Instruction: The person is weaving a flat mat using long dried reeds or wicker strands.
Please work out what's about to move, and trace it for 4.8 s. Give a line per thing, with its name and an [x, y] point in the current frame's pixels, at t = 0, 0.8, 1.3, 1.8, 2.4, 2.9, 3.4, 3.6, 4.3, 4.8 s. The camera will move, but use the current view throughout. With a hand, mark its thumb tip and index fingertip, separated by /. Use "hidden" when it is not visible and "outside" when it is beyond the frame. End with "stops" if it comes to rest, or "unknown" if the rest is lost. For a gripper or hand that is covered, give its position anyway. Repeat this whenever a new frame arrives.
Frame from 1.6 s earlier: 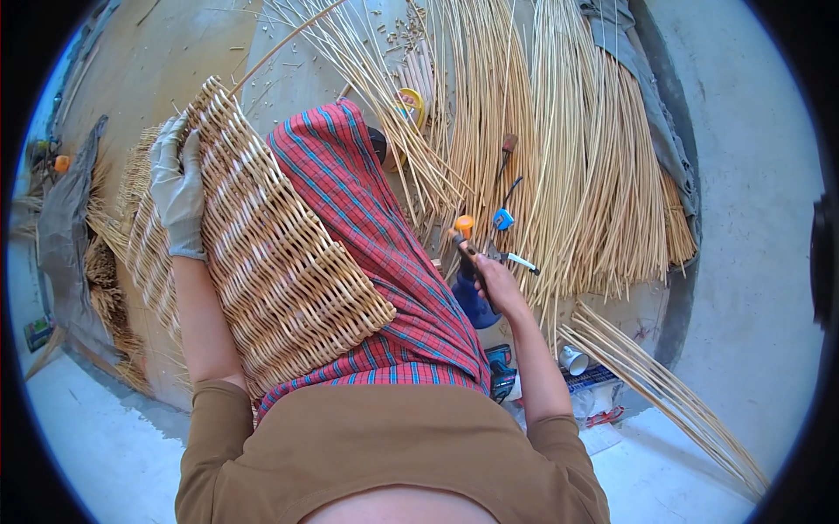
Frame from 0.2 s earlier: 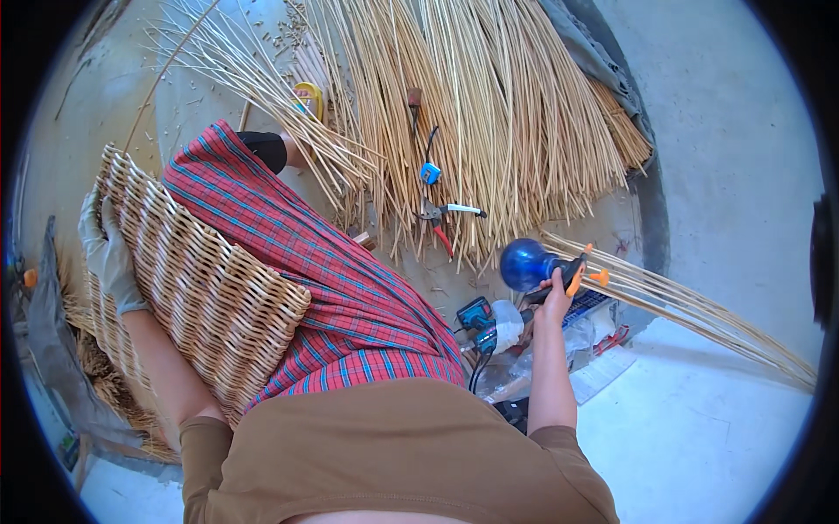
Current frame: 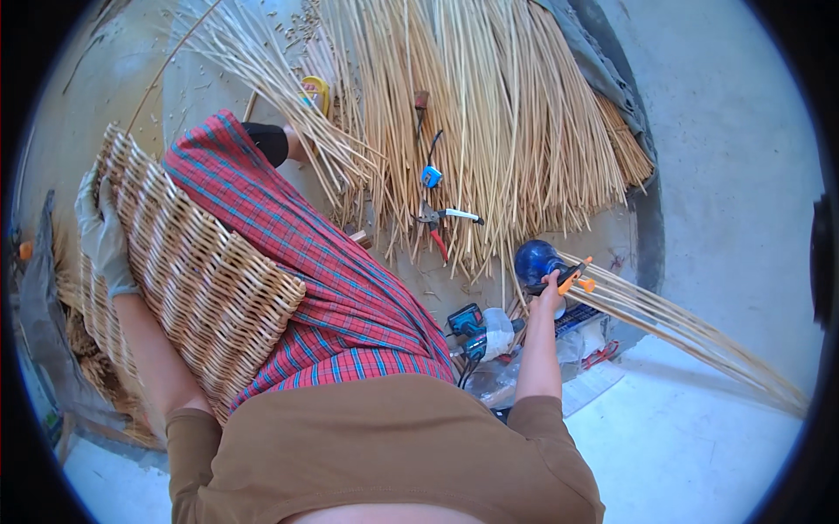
woven wicker mat: [190, 278] [164, 267] [155, 286] [159, 278] [165, 292] [169, 283] [158, 286] [166, 275] [151, 264] [156, 266]
blue spray bottle with orange nozzle: [544, 269] hidden hidden hidden hidden [492, 274] stops
long reed strand: hidden [264, 85] [271, 86] [302, 79] [355, 72] outside outside outside outside outside
left hand: [101, 185]/[93, 173] [117, 171]/[103, 157] [121, 164]/[108, 156] [123, 167]/[111, 147] [119, 173]/[111, 159] [120, 171]/[113, 158] [98, 144]/[103, 146] [121, 121]/[127, 141] [117, 114]/[128, 138] [125, 103]/[132, 139]
right hand: [555, 267]/[553, 270] [334, 141]/[343, 135] [331, 134]/[335, 120] [312, 131]/[318, 122] [357, 86]/[358, 93] outside [260, 91]/[266, 87] [240, 30]/[249, 27] [250, 17]/[248, 21] [217, 50]/[217, 52]

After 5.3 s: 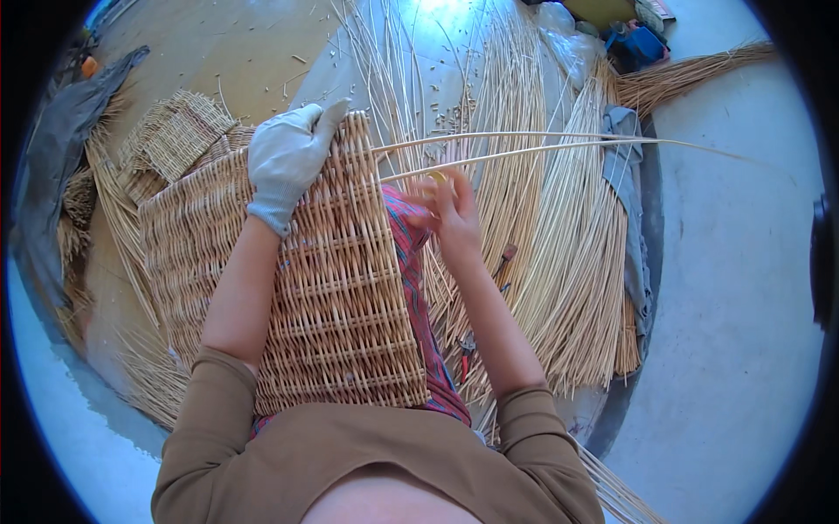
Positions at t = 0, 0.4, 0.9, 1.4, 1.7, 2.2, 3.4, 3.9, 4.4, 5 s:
woven wicker mat: [288, 269] [282, 265] [283, 268] [280, 285] [284, 284] [285, 279] [268, 281] [274, 290] [266, 286] [270, 273]
long reed strand: [564, 145] [538, 132] [530, 122] [535, 132] [541, 131] [552, 131] [502, 113] [503, 111] [491, 111] [522, 108]
long reed strand: hidden [462, 191] [474, 148] [557, 193] [551, 177] [541, 176] [513, 165] [498, 169] [487, 170] [495, 173]
long reed strand: hidden hidden hidden hidden hidden hidden [503, 236] [555, 264] [555, 196] [547, 187]
left hand: [345, 107]/[319, 130] [319, 112]/[299, 135] [312, 110]/[296, 136] [336, 105]/[318, 120] [341, 102]/[324, 119] [348, 102]/[330, 121] [393, 203]/[397, 192] [396, 210]/[409, 189] [396, 209]/[400, 191] [407, 205]/[411, 187]
right hand: [447, 182]/[446, 170] [468, 263]/[478, 258] [480, 231]/[476, 233] [466, 203]/[467, 202] [449, 202]/[446, 199] [428, 216]/[435, 212] [503, 296]/[492, 282] [501, 267]/[506, 264] [467, 214]/[471, 214] [435, 232]/[429, 224]

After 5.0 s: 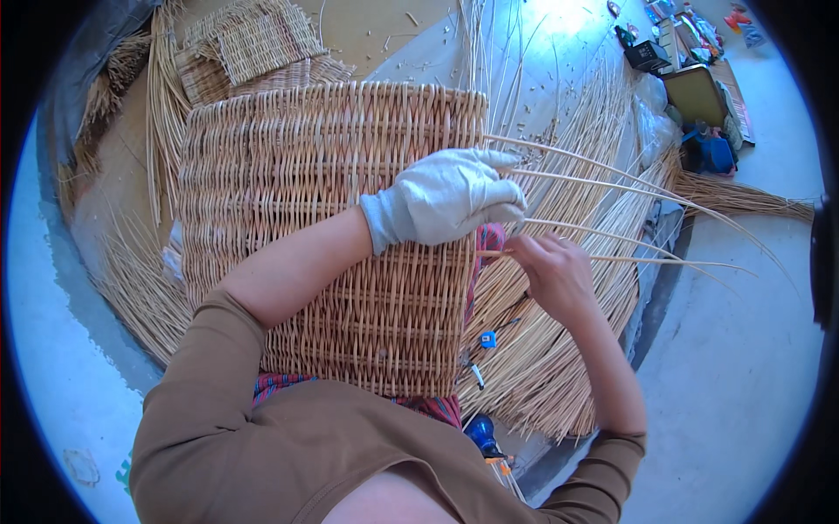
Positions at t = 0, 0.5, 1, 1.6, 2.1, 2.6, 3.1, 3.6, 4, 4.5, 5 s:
woven wicker mat: [334, 229] [337, 222] [363, 231] [335, 230] [317, 230] [314, 224] [322, 219] [332, 217] [347, 219] [357, 230] [374, 224]
long reed strand: [642, 191] [612, 189] [620, 139] [599, 126] [611, 135] [605, 129] [597, 132] [602, 138] [547, 128] [523, 121] [551, 115]
long reed strand: [596, 232] [587, 231] [611, 184] [589, 169] [578, 180] [577, 172] [582, 178] [584, 181] [580, 178] [562, 167] [569, 159]
long reed strand: [623, 259] [599, 268] [634, 208] [622, 193] [615, 208] [608, 201] [612, 206] [604, 205] [594, 201] [576, 189] [600, 181]
long reed strand: hidden hidden hidden [543, 279] [609, 287] [606, 254] [623, 248] [629, 247] [615, 247] [596, 234] [613, 224]
left hand: [509, 223]/[515, 207] [510, 213]/[514, 203] [484, 227]/[487, 207] [477, 231]/[485, 211] [488, 221]/[500, 196] [490, 221]/[491, 202] [499, 215]/[507, 201] [458, 317]/[479, 295] [445, 317]/[463, 303] [443, 312]/[452, 297] [464, 312]/[471, 290]
right hand: [511, 254]/[509, 245] [476, 262]/[485, 257] [489, 274]/[493, 271] [503, 307]/[501, 294] [521, 259]/[523, 259] [485, 270]/[491, 265] [455, 258]/[458, 248] [455, 330]/[467, 309] [436, 330]/[453, 309] [465, 307]/[464, 293] [452, 266]/[467, 254]

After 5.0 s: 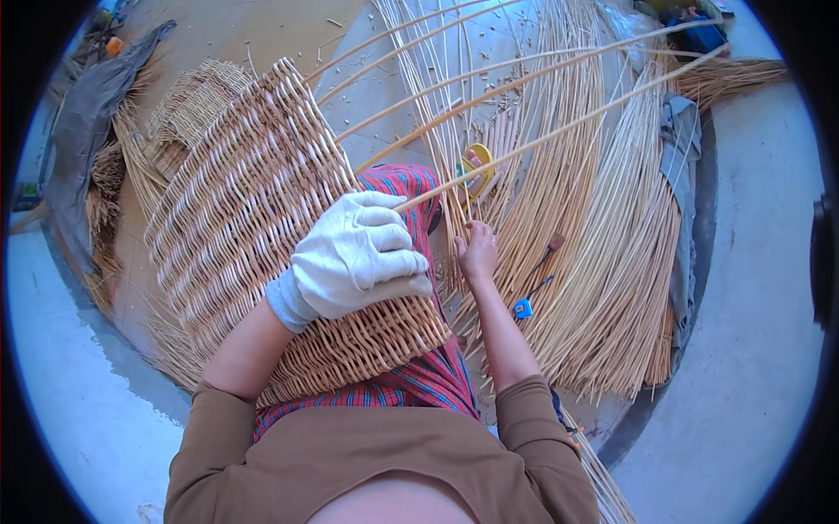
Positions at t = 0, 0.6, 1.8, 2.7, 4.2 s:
woven wicker mat: [282, 236] [279, 222] [261, 234] [258, 252] [234, 257]
long reed strand: [419, 39] [398, 45] [458, 10] [453, 11] [415, 5]
long reed strand: [472, 73] [455, 74] [454, 70] [450, 75] [421, 77]
long reed strand: [524, 80] [501, 83] [505, 76] [494, 86] [475, 83]
long reed strand: [570, 124] [548, 125] [560, 107] [548, 124] [512, 134]
long reed strand: [459, 151] [470, 162] [468, 162] [556, 203] [546, 191]
left hand: [418, 294]/[414, 267] [413, 292]/[411, 264] [418, 288]/[395, 269] [419, 283]/[407, 264] [341, 213]/[372, 182]
right hand: [457, 241]/[469, 224] [483, 237]/[490, 222] [489, 242]/[484, 240] [493, 247]/[492, 240] [455, 238]/[450, 227]

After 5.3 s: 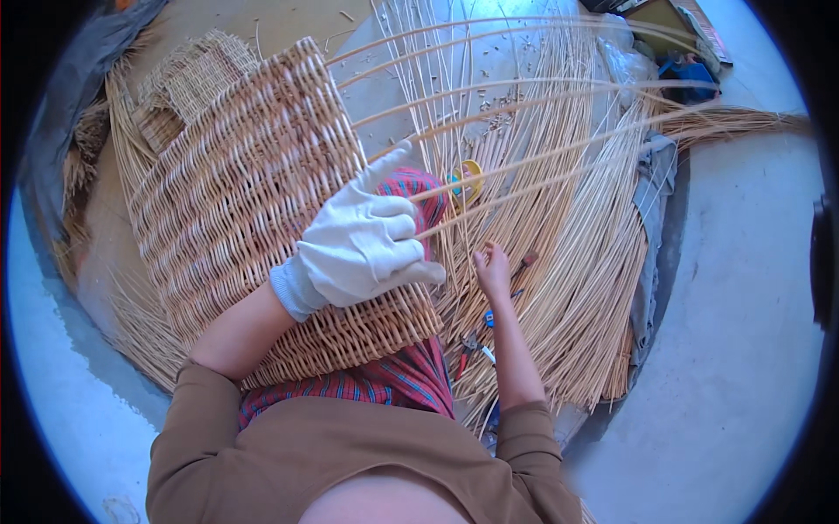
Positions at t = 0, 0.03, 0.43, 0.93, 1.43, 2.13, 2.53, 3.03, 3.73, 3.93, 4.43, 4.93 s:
woven wicker mat: [282, 212] [291, 211] [271, 228] [257, 235] [251, 235] [248, 227] [257, 219] [263, 217] [251, 230] [246, 232] [245, 227] [240, 226]
long reed strand: [505, 33] [511, 30] [485, 22] [485, 20] [476, 20] [474, 41] [487, 38] [382, 36] [441, 15] [433, 3] [432, 5] [452, 22]
long reed strand: [492, 84] [497, 83] [471, 74] [469, 76] [464, 78] [469, 97] [475, 94] [438, 61] [445, 64] [435, 57] [433, 58] [443, 74]
long reed strand: [537, 100] [542, 98] [510, 85] [510, 91] [508, 95] [512, 117] [519, 116] [482, 69] [496, 68] [488, 59] [480, 62] [490, 84]
long reed strand: [564, 149] [573, 143] [550, 123] [561, 128] [551, 130] [560, 151] [559, 156] [538, 97] [529, 107] [517, 96] [514, 102] [523, 129]
long reed strand: [557, 179] [559, 178] [551, 151] [558, 159] [546, 167] [561, 183] [570, 181] [545, 127] [545, 133] [536, 122] [529, 131] [529, 159]
long reed strand: [482, 183] [487, 185] [468, 190] [571, 229] [587, 192] [581, 208] [559, 297] [559, 164] [577, 174] [565, 160] [554, 167] [554, 202]
long reed strand: hidden hidden hidden hidden hidden hidden hidden [457, 157] [584, 240] [603, 244] [594, 197] [594, 228]
left hand: [415, 287]/[399, 265] [419, 276]/[401, 259] [410, 250]/[407, 244] [417, 263]/[413, 254] [424, 276]/[403, 255] [426, 287]/[398, 265] [413, 273]/[419, 270] [419, 245]/[417, 221] [422, 259]/[450, 215] [412, 239]/[444, 204] [412, 242]/[447, 215] [408, 338]/[386, 238]
right hand: [476, 242]/[484, 236] [472, 246]/[483, 239] [475, 243]/[466, 243] [502, 236]/[503, 236] [481, 238]/[482, 237] [454, 291]/[450, 287] [429, 290]/[425, 276] [460, 250]/[471, 232] [532, 268]/[531, 259] [515, 258]/[517, 251] [499, 238]/[502, 230] [450, 304]/[446, 290]

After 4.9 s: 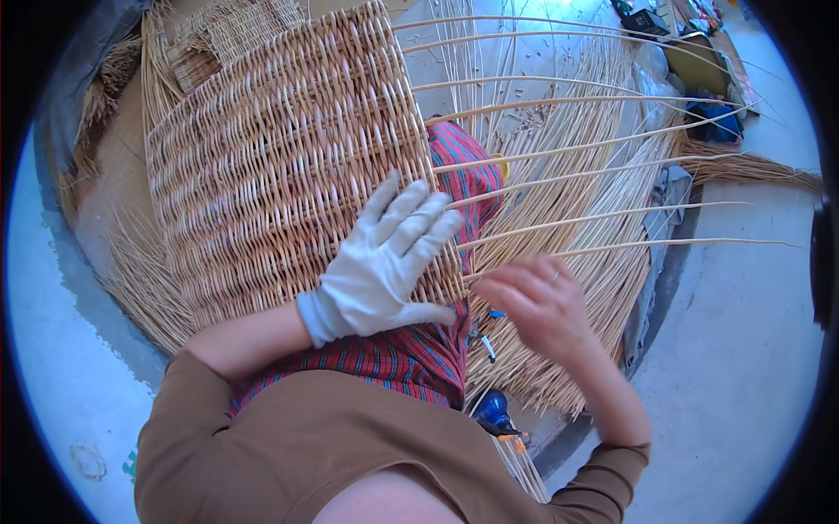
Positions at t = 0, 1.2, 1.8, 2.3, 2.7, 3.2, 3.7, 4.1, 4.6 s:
woven wicker mat: [302, 170] [293, 182] [300, 190] [272, 201] [331, 170] [280, 190] [265, 181] [271, 178] [271, 191]
awl with brown handle: [541, 265] [541, 265] [541, 265] [517, 265] [528, 308] hidden hidden hidden hidden
long reed strand: [557, 34] [581, 35] [555, 34] outside outside hidden hidden hidden hidden
long reed strand: [537, 77] [552, 82] [554, 78] [492, 32] [591, 26] hidden hidden hidden hidden
long reed strand: [577, 98] [587, 104] [581, 89] [510, 37] [621, 28] hidden hidden hidden hidden
long reed strand: [596, 144] [604, 149] [612, 127] [535, 66] [640, 51] hidden hidden hidden hidden
long reed strand: [596, 172] [593, 180] [608, 152] [547, 82] [639, 80] hidden hidden hidden hidden
long reed strand: [610, 214] [611, 215] [619, 186] [571, 107] [646, 110] hidden hidden hidden hidden
long reed strand: [636, 244] [625, 257] [617, 215] [599, 122] [653, 135] hidden hidden hidden hidden
left hand: [449, 315]/[454, 213] [419, 311]/[397, 215] [452, 272]/[471, 227] [479, 207]/[460, 171] [488, 190]/[472, 166] [483, 177]/[472, 158] [474, 152]/[470, 139] [483, 155]/[475, 146] [475, 165]/[477, 159]
right hand: [496, 288]/[495, 275] [457, 284]/[496, 267] [495, 289]/[508, 274] [524, 259]/[526, 251] [511, 305]/[515, 307] [587, 249]/[581, 245] [452, 137]/[453, 130] [440, 130]/[446, 117] [535, 204]/[550, 188]

